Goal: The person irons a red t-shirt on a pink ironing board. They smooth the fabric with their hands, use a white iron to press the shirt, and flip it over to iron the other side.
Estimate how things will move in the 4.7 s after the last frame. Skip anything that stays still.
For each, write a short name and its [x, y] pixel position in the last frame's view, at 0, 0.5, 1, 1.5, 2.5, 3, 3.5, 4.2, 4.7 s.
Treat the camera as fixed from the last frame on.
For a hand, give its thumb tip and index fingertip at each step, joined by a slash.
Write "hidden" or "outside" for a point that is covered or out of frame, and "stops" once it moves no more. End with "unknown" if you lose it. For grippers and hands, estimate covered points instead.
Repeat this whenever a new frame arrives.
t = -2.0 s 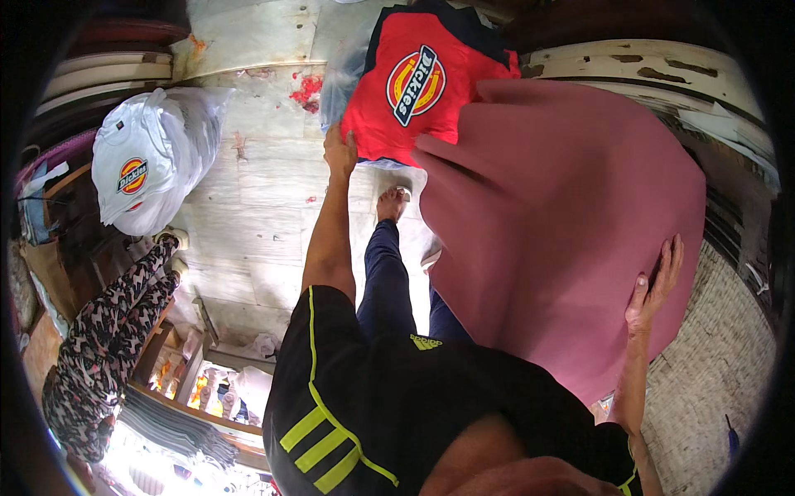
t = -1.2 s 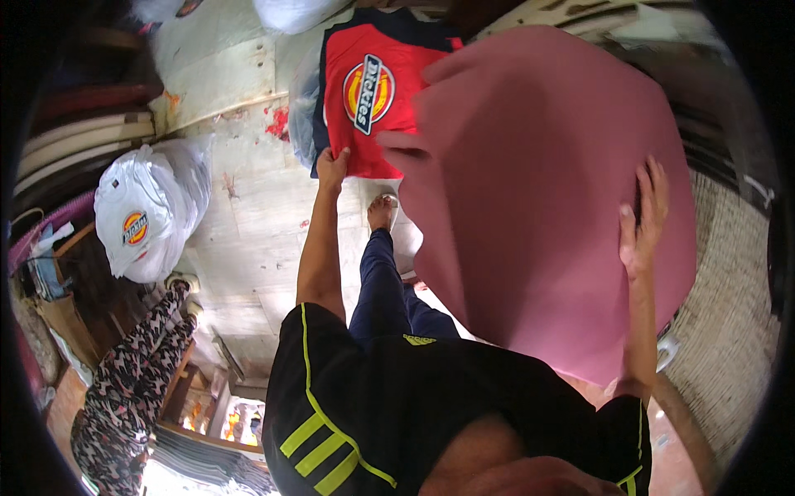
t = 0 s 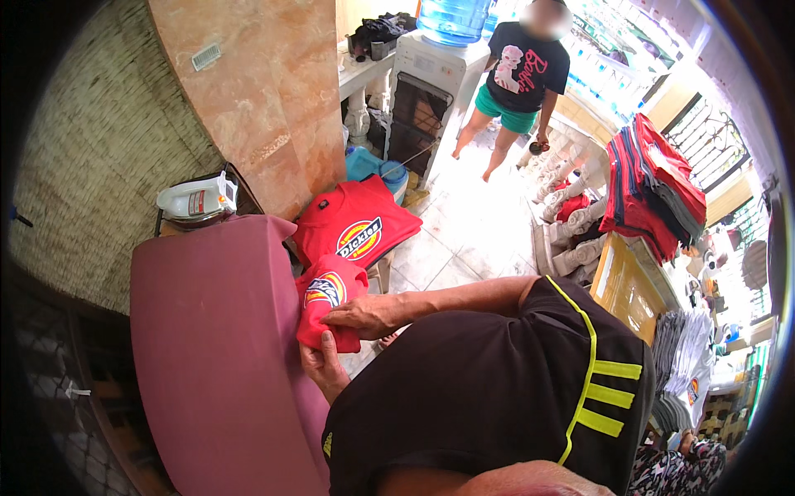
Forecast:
red sleeveless Dickies t-shirt: [329, 301] [334, 326] [346, 305] [178, 388] [203, 418] [193, 428] outside outside outside
left hand: [323, 334]/[316, 321] [329, 331]/[301, 322] [339, 352]/[330, 343] [156, 486]/outside [245, 484]/[235, 481] outside outside [606, 459]/[610, 467] [583, 483]/[590, 481]
right hand: [351, 335]/[323, 321] [342, 323]/[332, 323] [338, 255]/[326, 268] [93, 228]/[91, 218] [204, 311]/[206, 311] [151, 310]/[148, 323] unknown

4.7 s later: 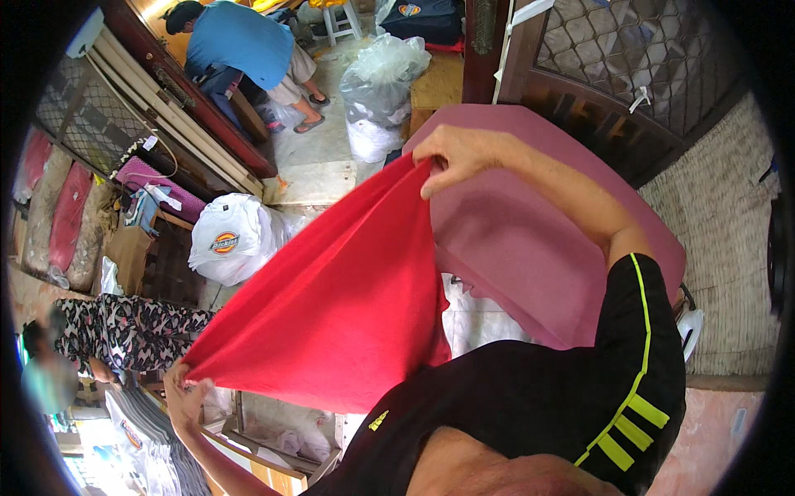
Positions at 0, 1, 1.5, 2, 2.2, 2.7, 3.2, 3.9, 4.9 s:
red sleeveless Dickies t-shirt: [348, 310] [608, 210] [619, 256] [631, 271] [627, 268] [630, 267] [630, 269] [630, 268] [638, 282]
left hand: [204, 374]/[197, 374] [588, 382]/[645, 363] [580, 334]/[597, 325] [594, 336]/[608, 334] [595, 337]/[609, 334] [597, 342]/[609, 338] [597, 339]/[608, 337] [595, 336]/[609, 333] [598, 328]/[614, 324]
right hand: [428, 184]/[429, 174] [720, 140]/[718, 132] [627, 343]/[640, 336] [599, 373]/[616, 373] [601, 373]/[618, 372] [602, 375]/[618, 376] [598, 371]/[616, 374] [598, 370]/[617, 374] [398, 435]/[399, 437]

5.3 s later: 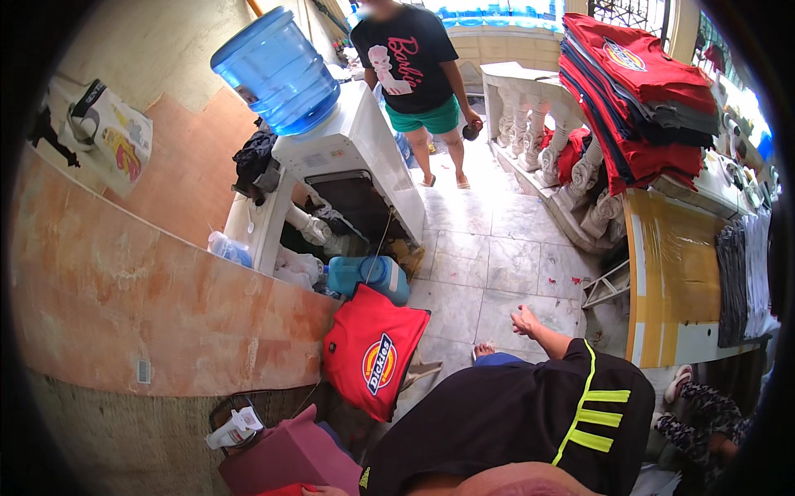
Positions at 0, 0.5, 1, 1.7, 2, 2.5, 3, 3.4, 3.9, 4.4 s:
red sleeveless Dickies t-shirt: [286, 491] [296, 493] [297, 486] [280, 492] outside outside outside outside stops
right hand: [510, 316]/[517, 308] [525, 336]/[526, 334] [524, 329]/[523, 328] [508, 300]/[505, 308] [463, 279]/[457, 291] [420, 263]/[417, 282] [390, 306]/[396, 327] [483, 372]/[404, 420] [555, 392]/[475, 477] [510, 376]/[457, 447]

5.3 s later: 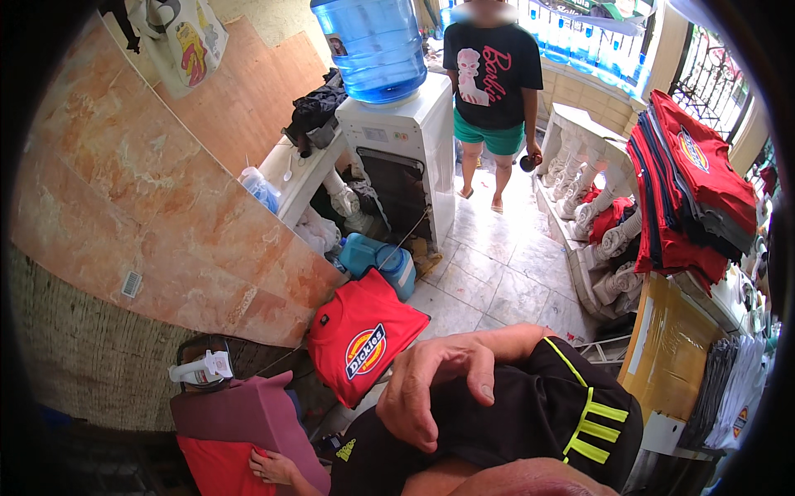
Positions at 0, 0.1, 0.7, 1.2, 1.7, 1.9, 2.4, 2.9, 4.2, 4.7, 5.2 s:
red sleeveless Dickies t-shirt: [223, 468] [224, 469] [223, 466] [225, 470] [223, 466] [224, 464] [223, 463] [222, 465] [222, 463] outside outside
right hand: [506, 399]/[437, 440] [504, 401]/[436, 441] [477, 418]/[415, 443] [375, 404]/[364, 411] [364, 355]/[364, 374] [367, 341]/[366, 362] [366, 328]/[369, 355] [364, 321]/[365, 350] [361, 315]/[363, 344] [352, 327]/[353, 350] [293, 408]/[300, 420]

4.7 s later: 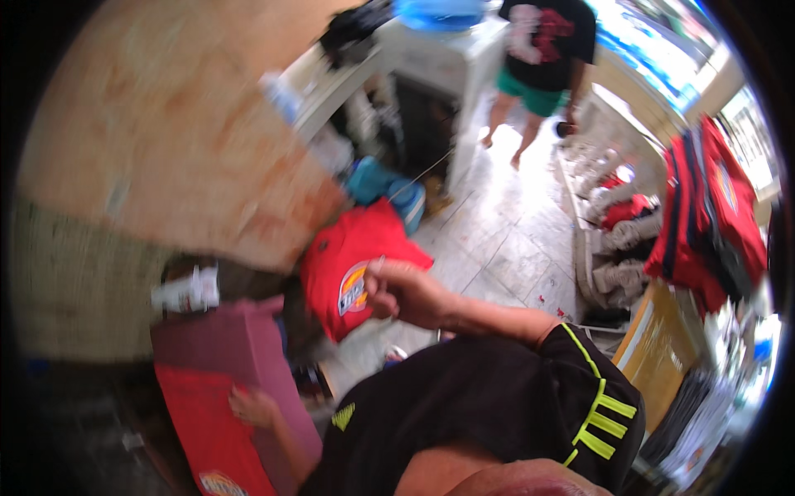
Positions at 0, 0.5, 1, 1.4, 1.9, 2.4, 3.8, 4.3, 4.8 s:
red sleeveless Dickies t-shirt: [211, 436] [225, 434] [213, 445] [198, 453] [214, 454] [209, 475] hidden hidden outside
left hand: [247, 379]/[232, 377] [257, 372]/[242, 371] [227, 404]/[226, 402] [214, 460]/[204, 460] [246, 487]/[244, 490] outside unknown
right hand: [381, 260]/[378, 286] [287, 339]/[292, 353] [230, 356]/[228, 353] [196, 358]/[184, 356] [166, 352]/[158, 357] [123, 372]/[122, 382] unknown

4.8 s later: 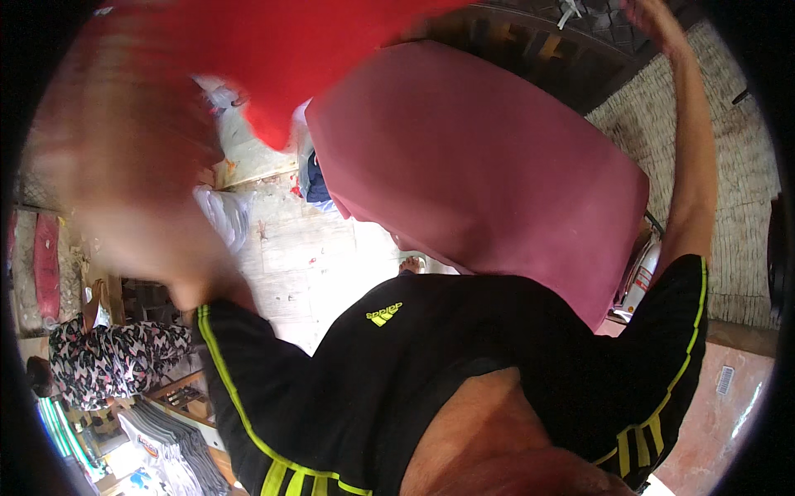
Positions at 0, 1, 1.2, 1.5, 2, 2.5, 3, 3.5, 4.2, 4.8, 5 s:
red sleeveless Dickies t-shirt: [292, 43] [550, 183] [554, 193] stops
right hand: outside [640, 126]/[651, 112] [651, 137]/[660, 122] [647, 145]/[661, 137] [594, 231]/[614, 211] [574, 212]/[596, 208] [539, 273]/[569, 269] [558, 274]/[580, 270] [584, 176]/[605, 160] [521, 199]/[538, 167] [540, 157]/[554, 137]

